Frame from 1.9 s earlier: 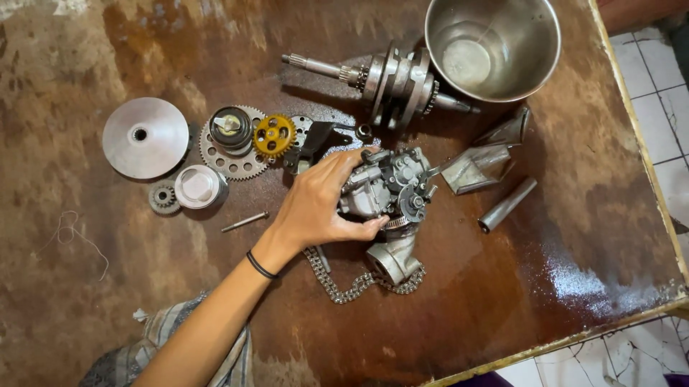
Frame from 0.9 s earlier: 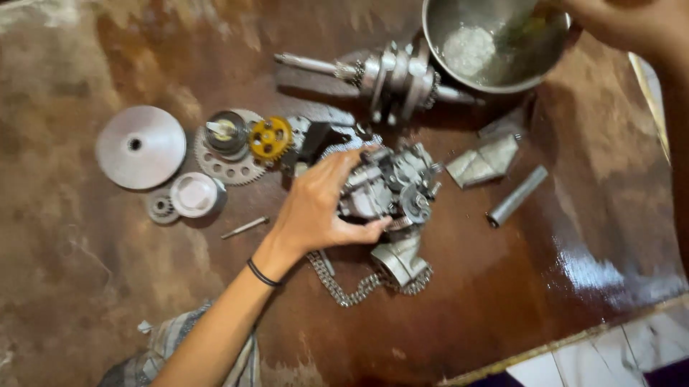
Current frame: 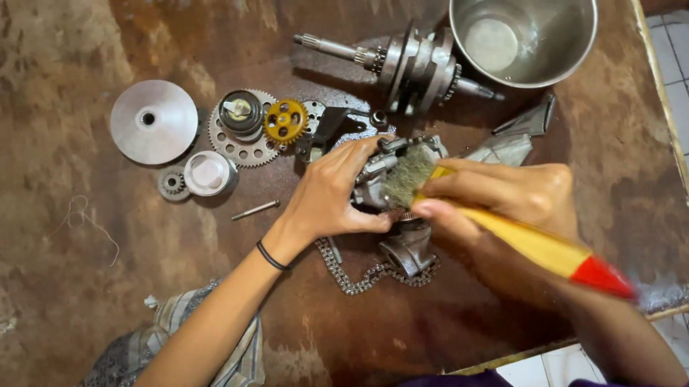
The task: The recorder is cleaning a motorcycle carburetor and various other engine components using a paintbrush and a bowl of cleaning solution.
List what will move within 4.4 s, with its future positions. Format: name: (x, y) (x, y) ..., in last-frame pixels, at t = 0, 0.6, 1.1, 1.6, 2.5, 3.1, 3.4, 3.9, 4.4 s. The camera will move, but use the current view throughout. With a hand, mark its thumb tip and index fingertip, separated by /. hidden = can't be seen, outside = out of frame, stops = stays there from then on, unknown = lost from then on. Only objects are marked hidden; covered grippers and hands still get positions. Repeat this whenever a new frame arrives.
yellow paintbrush with red tip: (506, 230) (509, 234) (493, 210) (508, 198) (492, 86) (479, 132) (483, 170) (537, 238) (523, 197)
right hand: (430, 184)/(430, 178) (426, 185)/(435, 168) (418, 204)/(425, 162) (411, 196)/(425, 149) (389, 122)/(366, 85) (398, 145)/(372, 128) (427, 172)/(395, 156) (517, 208)/(464, 175) (509, 186)/(461, 152)

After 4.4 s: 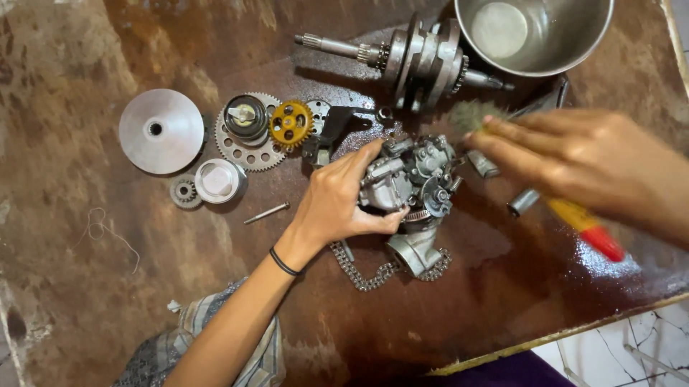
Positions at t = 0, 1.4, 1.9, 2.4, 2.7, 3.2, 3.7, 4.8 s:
yellow paintbrush with red tip: (540, 185) (497, 262) (504, 254) (514, 242) (517, 234) (518, 258) (521, 212) (447, 345)
left hand: (404, 216)/(379, 140) (400, 214)/(382, 141) (402, 218)/(382, 145) (401, 223)/(382, 144) (402, 216)/(383, 142) (402, 215)/(386, 137) (402, 208)/(382, 133) (392, 205)/(378, 137)
right hand: (526, 172)/(474, 138) (469, 223)/(440, 196) (469, 223)/(442, 198) (466, 220)/(441, 200) (467, 207)/(458, 191) (475, 210)/(481, 184) (484, 197)/(461, 163) (419, 334)/(393, 279)

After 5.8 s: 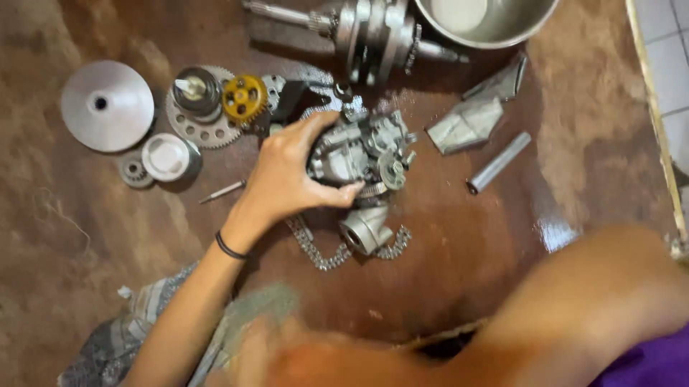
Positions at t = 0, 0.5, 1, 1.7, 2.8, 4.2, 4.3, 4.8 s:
yellow paintbrush with red tip: (256, 317) (450, 221) (481, 216) (476, 203) (466, 197) (407, 238) (427, 220) (429, 238)
silver metal carburetor: (363, 166) (355, 165) (350, 164) (353, 158) (360, 156) (348, 163) (346, 166) (359, 156)
left hand: (355, 189)/(337, 116) (349, 195)/(334, 115) (318, 194)/(297, 135) (310, 176)/(305, 163) (311, 179)/(306, 166) (328, 192)/(300, 129) (339, 201)/(304, 131) (329, 196)/(314, 133)
right hand: outside/(254, 361) (388, 169)/(381, 158) (389, 181)/(385, 172) (391, 168)/(382, 163) (399, 154)/(388, 144) (377, 226)/(333, 213) (390, 195)/(365, 168) (380, 221)/(362, 208)

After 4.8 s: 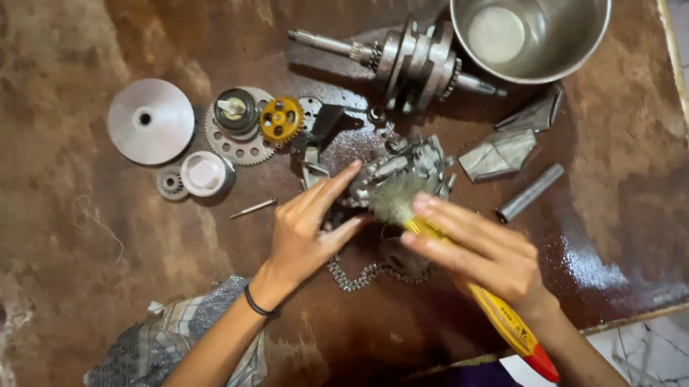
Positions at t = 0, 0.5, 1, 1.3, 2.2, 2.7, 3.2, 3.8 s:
yellow paintbrush with red tip: (468, 279) (500, 291) (542, 268) (545, 274) (568, 223) (497, 175) (473, 125) outside
silver metal carburetor: (401, 190) (414, 173) (418, 188) (415, 190) (387, 175) (375, 177) (382, 171) (395, 164)
left hand: (363, 223)/(355, 163) (362, 188)/(421, 132) (371, 192)/(417, 180) (382, 230)/(430, 180) (396, 210)/(368, 116) (388, 212)/(350, 111) (384, 199)/(343, 106) (386, 197)/(343, 102)
right hand: (417, 256)/(401, 243) (451, 246)/(454, 227) (484, 236)/(486, 213) (483, 247)/(485, 223) (533, 185)/(514, 167) (396, 163)/(406, 127) (397, 123)/(423, 144) outside

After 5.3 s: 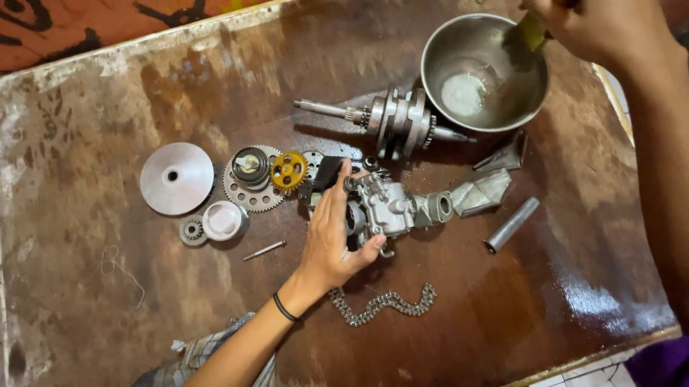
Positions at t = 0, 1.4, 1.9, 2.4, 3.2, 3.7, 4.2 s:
yellow paintbrush with red tip: (535, 26) (465, 165) (474, 172) (484, 194) (441, 190) (440, 207) (429, 229)
left hand: (385, 237)/(343, 162) (384, 235)/(344, 159) (383, 227)/(342, 158) (383, 233)/(348, 161) (375, 247)/(347, 189) (379, 258)/(344, 175) (381, 263)/(341, 178)
right hand: (533, 3)/(535, 3) (392, 197)/(394, 185) (401, 199)/(406, 182) (389, 204)/(400, 186) (365, 214)/(379, 188) (370, 229)/(382, 203) (370, 247)/(383, 214)

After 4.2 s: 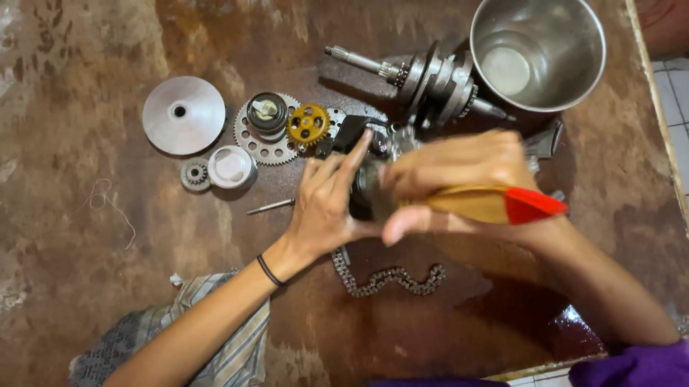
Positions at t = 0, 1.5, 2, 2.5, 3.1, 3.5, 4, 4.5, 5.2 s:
yellow paintbrush with red tip: (463, 200) (508, 281) (542, 297) (518, 268) (497, 271) (479, 281) (498, 274) (492, 276) (513, 266)
silver metal carburetor: (398, 177) (419, 178) stops
left hand: (389, 234)/(365, 134) (396, 226)/(393, 140) (407, 239)/(393, 147) (403, 233)/(392, 144) (396, 230)/(395, 148) (400, 229)/(393, 147) (398, 231)/(393, 146) (400, 233)/(392, 147) (403, 233)/(389, 148)
right hand: (394, 210)/(412, 177) (415, 292)/(432, 242) (467, 264)/(468, 240) (468, 266)/(471, 228) (466, 251)/(469, 226) (450, 254)/(450, 242) (467, 241)/(466, 217) (468, 241)/(472, 213) (475, 232)/(471, 203)

